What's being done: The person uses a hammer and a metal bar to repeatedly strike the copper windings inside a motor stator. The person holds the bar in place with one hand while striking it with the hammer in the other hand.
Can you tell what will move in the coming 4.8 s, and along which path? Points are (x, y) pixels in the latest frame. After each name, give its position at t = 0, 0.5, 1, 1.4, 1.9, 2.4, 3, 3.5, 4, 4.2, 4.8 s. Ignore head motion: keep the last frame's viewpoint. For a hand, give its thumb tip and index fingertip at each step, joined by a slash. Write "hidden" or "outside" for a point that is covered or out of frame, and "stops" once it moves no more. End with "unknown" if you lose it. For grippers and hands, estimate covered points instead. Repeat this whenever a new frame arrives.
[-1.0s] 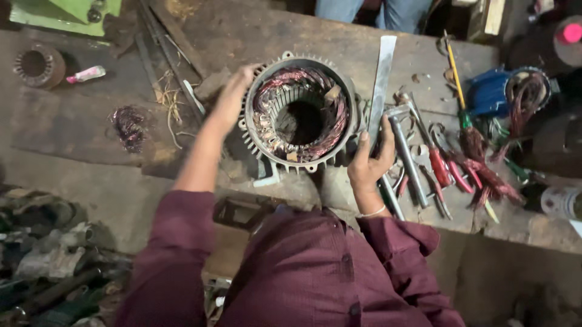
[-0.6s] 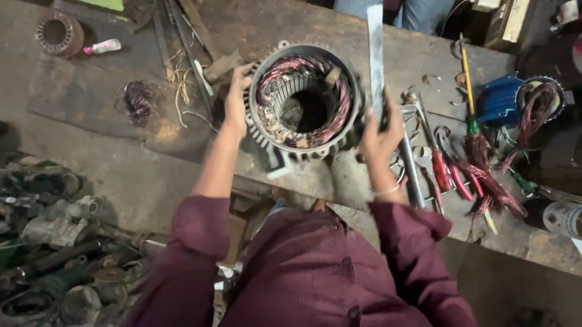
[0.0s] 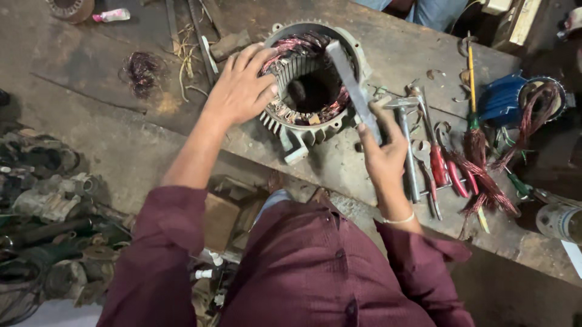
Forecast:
flat metal bar: (355, 93) (347, 120) (327, 118) (313, 103) (310, 102) (310, 101) (312, 98) (319, 106) (318, 100) stops
hammer with steel handle: (376, 173) (376, 173) (376, 173) (376, 173) (374, 171) (375, 173) (393, 198) (383, 202) (361, 186) (400, 211) (481, 255)
left hand: (277, 91)/(270, 85) (277, 90)/(272, 81) (333, 144)/(363, 119) (343, 133)/(335, 129) (339, 128)/(329, 123) (336, 130)/(336, 126) (339, 113)/(332, 106) (320, 123)/(326, 106) (345, 104)/(339, 98) (346, 100)/(345, 94) (347, 99)/(338, 100)
right hand: (361, 125)/(372, 104) (355, 150)/(364, 129) (361, 146)/(359, 136) (380, 181)/(394, 176) (375, 176)/(390, 165) (375, 177)/(388, 165) (387, 200)/(390, 191) (379, 200)/(379, 189) (357, 187)/(354, 178) (403, 211)/(389, 204) (433, 223)/(425, 220)

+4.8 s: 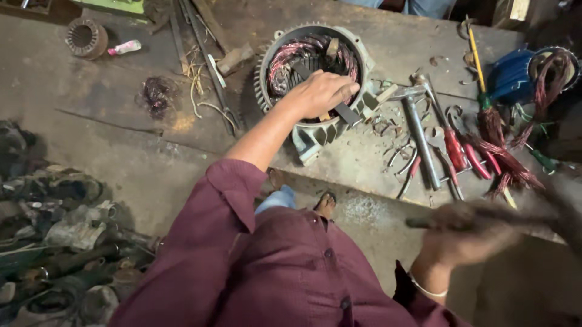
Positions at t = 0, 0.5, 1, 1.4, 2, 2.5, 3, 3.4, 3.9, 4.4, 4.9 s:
hammer with steel handle: (514, 219) (514, 217) (513, 208) (384, 160) (385, 154) (334, 163) (395, 156) (383, 157) stops
left hand: (354, 90)/(345, 94) (352, 86)/(345, 91) (352, 87)/(344, 93) (352, 88)/(347, 92) (348, 82)/(347, 84) (345, 81)/(333, 81) (341, 81)/(330, 78) (337, 75)/(333, 57) (294, 68)/(299, 44) (276, 65)/(268, 57) (276, 59)/(260, 58)
right hand: (458, 202)/(448, 200) (462, 206)/(452, 201) (498, 221)/(475, 203) (373, 167)/(370, 168) (371, 169)/(373, 173) (334, 164)/(337, 162) (391, 163)/(406, 155) (335, 139)/(348, 116) (327, 117)/(333, 96) (328, 118)/(335, 95) (333, 122)/(339, 95)

